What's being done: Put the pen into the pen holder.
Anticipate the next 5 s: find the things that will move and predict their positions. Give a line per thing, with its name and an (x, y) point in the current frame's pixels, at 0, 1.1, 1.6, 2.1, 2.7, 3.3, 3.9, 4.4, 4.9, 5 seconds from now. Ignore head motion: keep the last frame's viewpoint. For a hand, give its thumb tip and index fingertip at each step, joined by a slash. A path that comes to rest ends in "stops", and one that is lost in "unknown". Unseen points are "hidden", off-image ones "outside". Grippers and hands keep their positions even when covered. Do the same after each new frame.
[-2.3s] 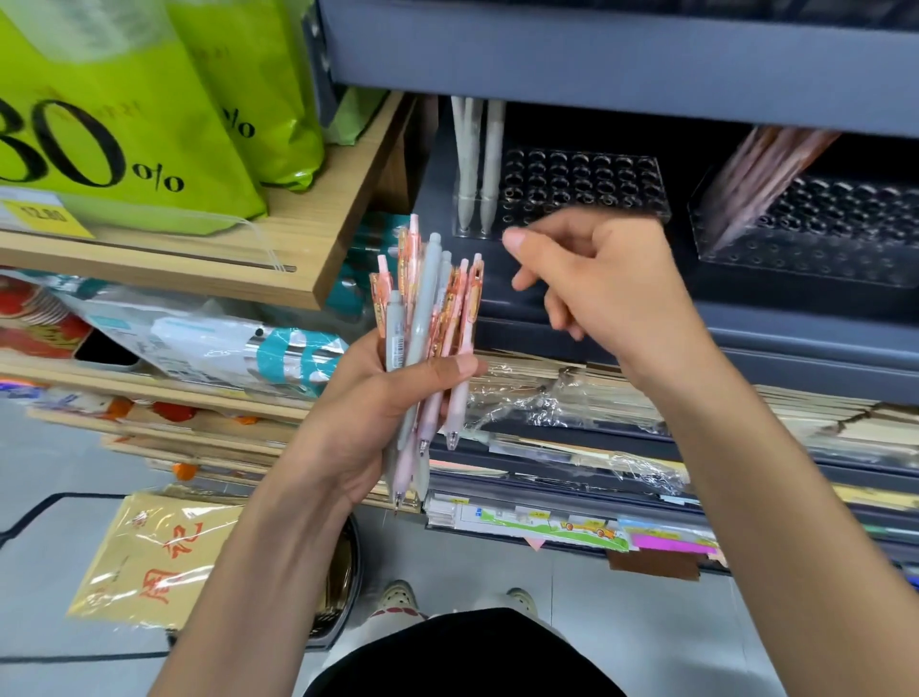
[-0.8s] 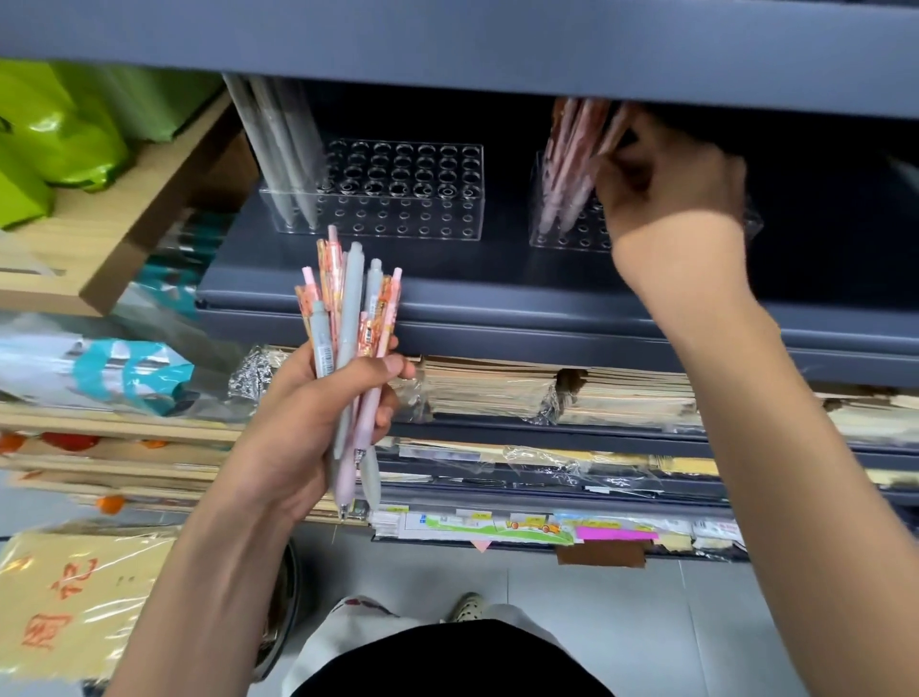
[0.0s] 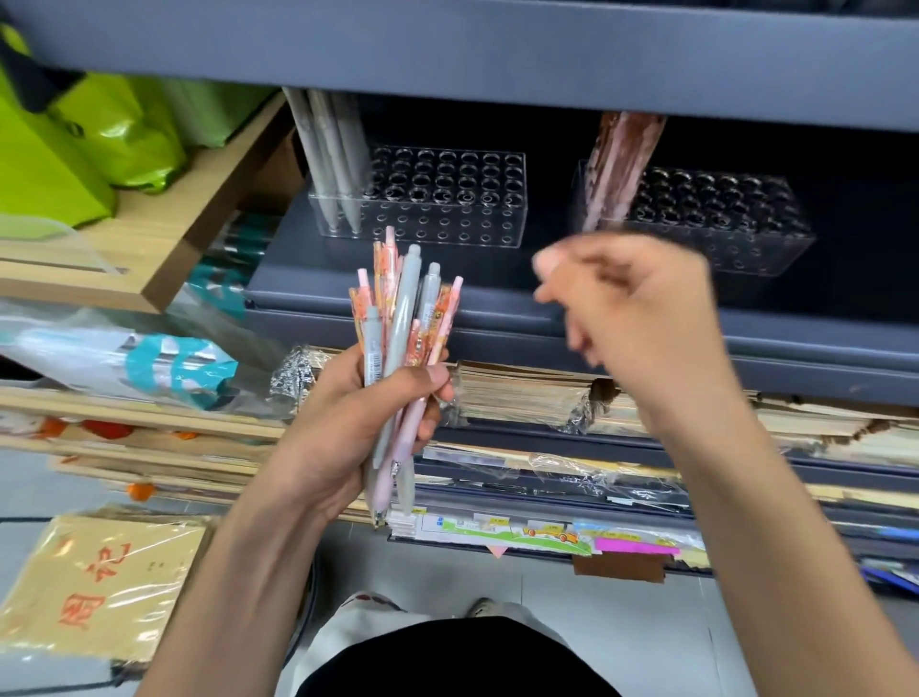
bunch of pink and gray pens: (399, 366) (483, 373) (463, 388) (466, 397) (472, 400) (328, 377) (240, 365) (254, 373) (246, 364) (248, 360)
pink patterned pen: (431, 366) (773, 195) (680, 142) (651, 145) (678, 160) hidden hidden hidden hidden hidden
gray pen: (425, 323) (529, 355) (516, 372) (523, 386) (540, 395) (412, 323) (365, 112) (349, 123) (335, 134) (335, 134)
gray pen: (398, 348) (488, 348) (463, 357) (468, 366) (481, 371) (344, 349) (264, 335) (276, 344) (282, 336) (285, 331)
pink patterned pen: hidden (484, 432) (464, 442) (472, 452) (484, 457) (354, 427) (254, 416) (271, 418) (267, 406) (268, 403)
left hand: (440, 378)/(441, 361) (533, 378)/(531, 372) (513, 392)/(507, 383) (520, 402)/(517, 406) (525, 402)/(528, 400) (394, 362)/(392, 373) (286, 336)/(273, 353) (287, 357)/(277, 358) (287, 339)/(294, 349) (286, 335)/(295, 344)
right hand: (543, 259)/(538, 267) (747, 213)/(762, 186) (711, 129)/(700, 119) (664, 139)/(671, 108) (553, 338)/(557, 341) (421, 315)/(418, 291) (431, 105)/(418, 125) unknown

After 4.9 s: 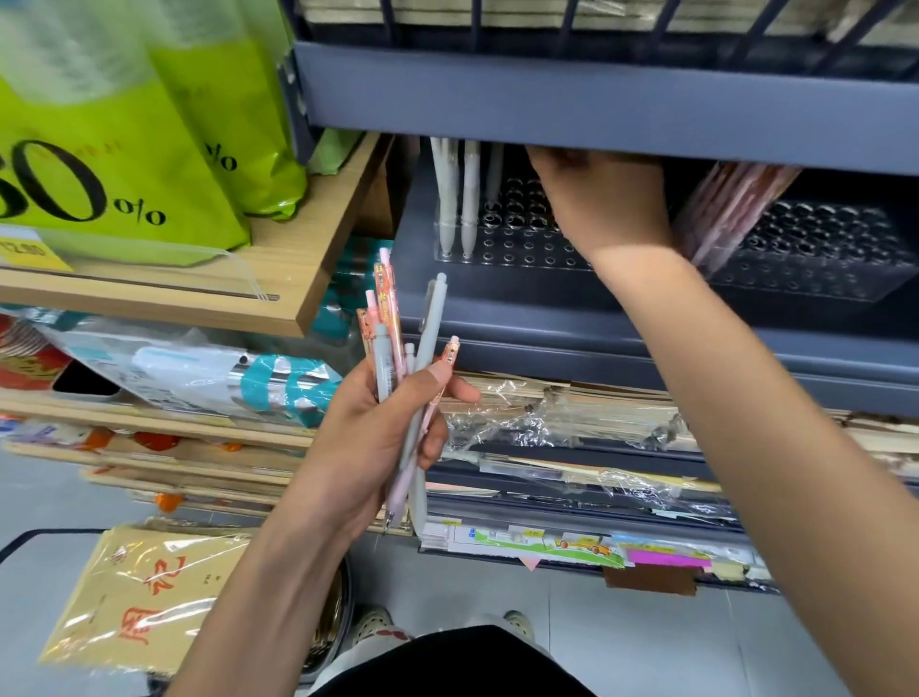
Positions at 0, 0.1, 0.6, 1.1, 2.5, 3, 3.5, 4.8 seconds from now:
bunch of pink and gray pens: (402, 388) (405, 383) (427, 376) (411, 376) (380, 396) (385, 381) (451, 397) (610, 407)
gray pen: (425, 359) (429, 355) (458, 353) (487, 268) (492, 180) stops
pink patterned pen: (424, 428) (425, 425) (443, 423) (428, 420) (405, 424) (419, 410) (536, 363) (776, 193)
pink patterned pen: hidden hidden (438, 312) (411, 311) (378, 336) (378, 318) (464, 341) (632, 352)
left hand: (449, 365)/(438, 372) (448, 360)/(440, 368) (486, 372)/(471, 368) (465, 360)/(460, 368) (431, 375)/(442, 378) (447, 368)/(444, 372) (503, 374)/(510, 393) (648, 372)/(636, 386)
right hand: (540, 136)/(539, 127) (528, 180)/(517, 194) (474, 286)/(478, 289) (489, 266)/(489, 250) (499, 142)/(511, 142) (476, 322)/(472, 327) (584, 313)/(587, 300) (828, 177)/(802, 180)

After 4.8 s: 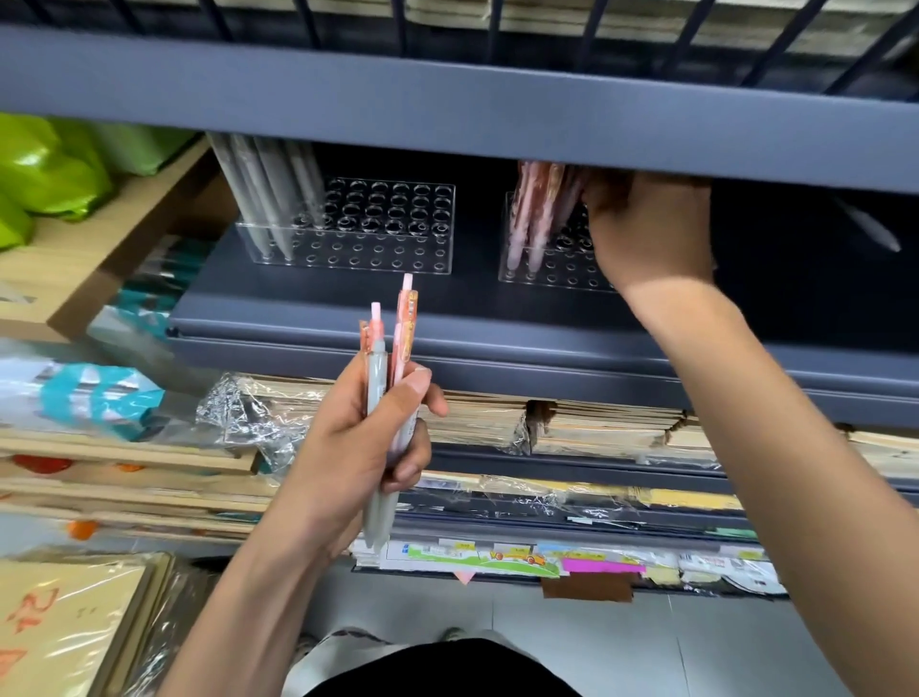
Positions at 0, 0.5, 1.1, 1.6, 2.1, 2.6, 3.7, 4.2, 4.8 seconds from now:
bunch of pink and gray pens: (386, 410) (367, 410) (419, 444) (431, 468) (404, 480) (385, 486) (420, 464) (397, 463) (274, 464)
pink patterned pen: (401, 352) (373, 351) (452, 382) (669, 230) (590, 195) (581, 195) (583, 200) (583, 200) hidden
gray pen: hidden (384, 439) (432, 480) (443, 481) (420, 493) (405, 498) (496, 416) (584, 320) (390, 179)
pink patterned pen: hidden hidden hidden (453, 393) (413, 401) (386, 407) (436, 397) (409, 416) (279, 408)
gray pen: hidden hidden hidden hidden hidden hidden (417, 487) (388, 485) (260, 494)
left hand: (423, 372)/(423, 387) (390, 382)/(409, 377) (462, 430)/(472, 416) (470, 433)/(483, 425) (450, 444)/(449, 430) (431, 454)/(419, 440) (483, 430)/(453, 431) (420, 401)/(445, 424) (285, 389)/(327, 393)
right hand: (612, 178)/(598, 182) (594, 188)/(584, 188) (461, 354)/(454, 348) (716, 201)/(720, 202) (610, 138)/(629, 128) (613, 146)/(613, 151) (521, 402)/(512, 373) (619, 304)/(609, 283) (410, 192)/(416, 168)

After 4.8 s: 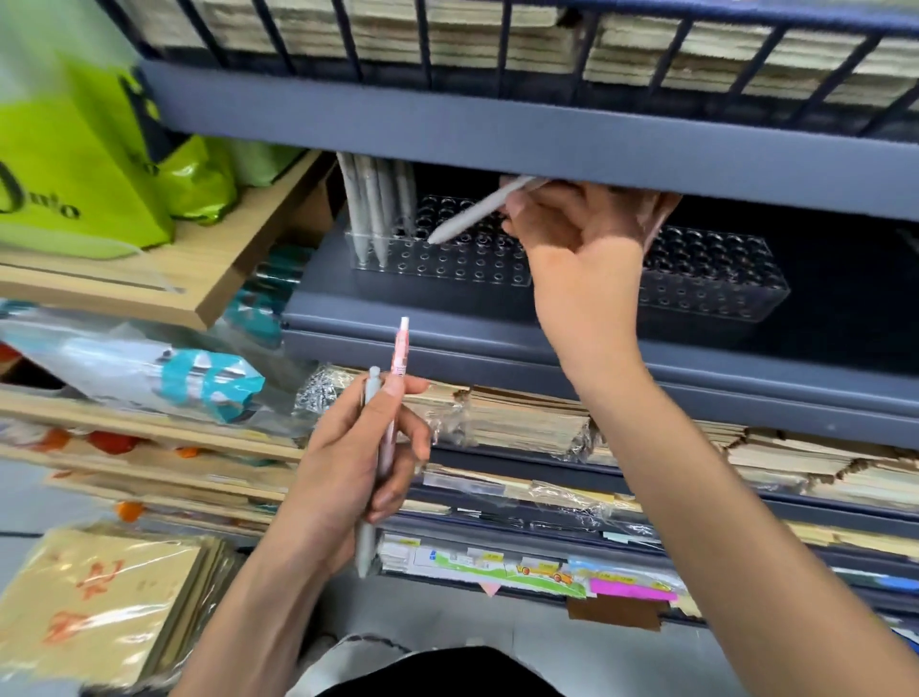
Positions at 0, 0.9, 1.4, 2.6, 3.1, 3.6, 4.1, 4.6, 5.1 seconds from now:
bunch of pink and gray pens: (381, 446) (268, 422) hidden hidden hidden hidden hidden hidden hidden
gray pen: (495, 200) (399, 202) (401, 209) (401, 209) (401, 209) (401, 209) (401, 209) (401, 209) hidden
pink patterned pen: (393, 395) (302, 382) (316, 358) (703, 232) (648, 243) stops
gray pen: (369, 471) (256, 445) (260, 415) (511, 413) (499, 404) (454, 376) (411, 295) (410, 191) (398, 210)
left hand: (394, 380)/(425, 387) (293, 370)/(322, 373) (296, 342)/(317, 370) (532, 352)/(560, 351) (506, 365)/(516, 362) (455, 375)/(454, 377) (370, 351)/(376, 342) (352, 361)/(349, 310) (353, 357)/(349, 308)
right hand: (515, 211)/(525, 191) (410, 156)/(415, 174) (346, 299)/(347, 304) (740, 226)/(730, 227) (674, 204)/(669, 212) (535, 300)/(535, 300) (442, 259)/(444, 243) (432, 172)/(426, 179) (393, 170)/(420, 176)

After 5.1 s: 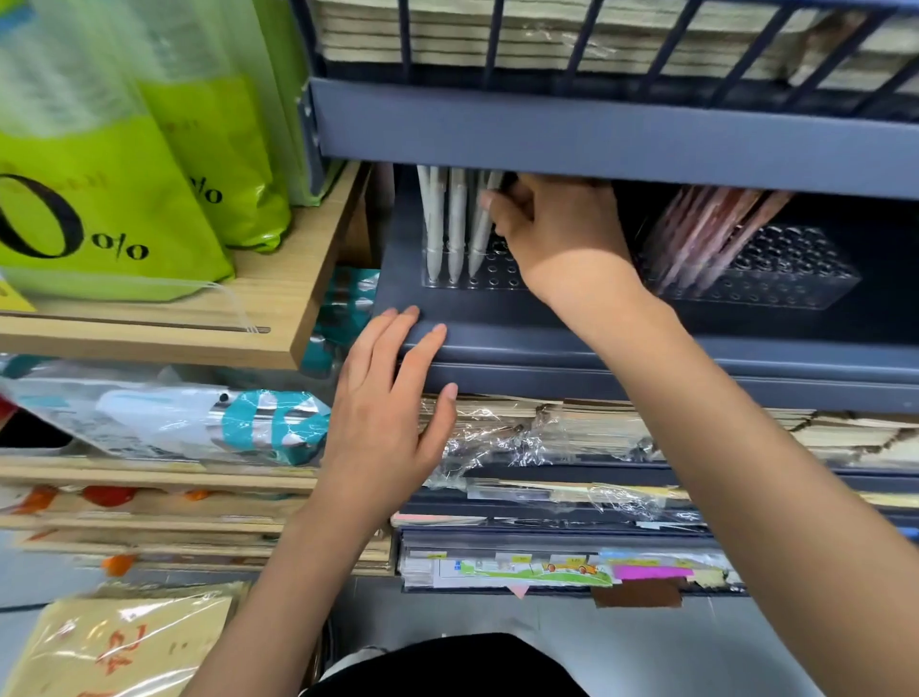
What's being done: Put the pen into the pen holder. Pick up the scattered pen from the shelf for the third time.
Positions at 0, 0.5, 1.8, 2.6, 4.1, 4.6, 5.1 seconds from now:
left hand: (446, 381)/(433, 330) (446, 381)/(431, 328) outside outside unknown
right hand: (484, 182)/(501, 186) (475, 196)/(494, 186) outside outside outside outside outside

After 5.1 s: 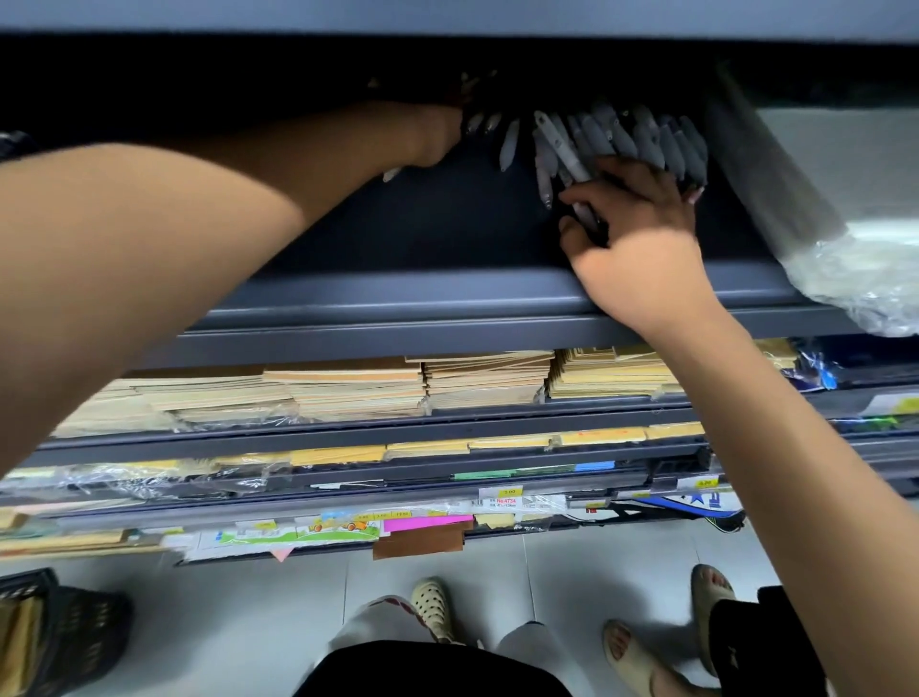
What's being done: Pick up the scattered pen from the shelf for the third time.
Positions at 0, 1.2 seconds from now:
right hand: (572, 219)/(567, 196) (439, 145)/(441, 141)

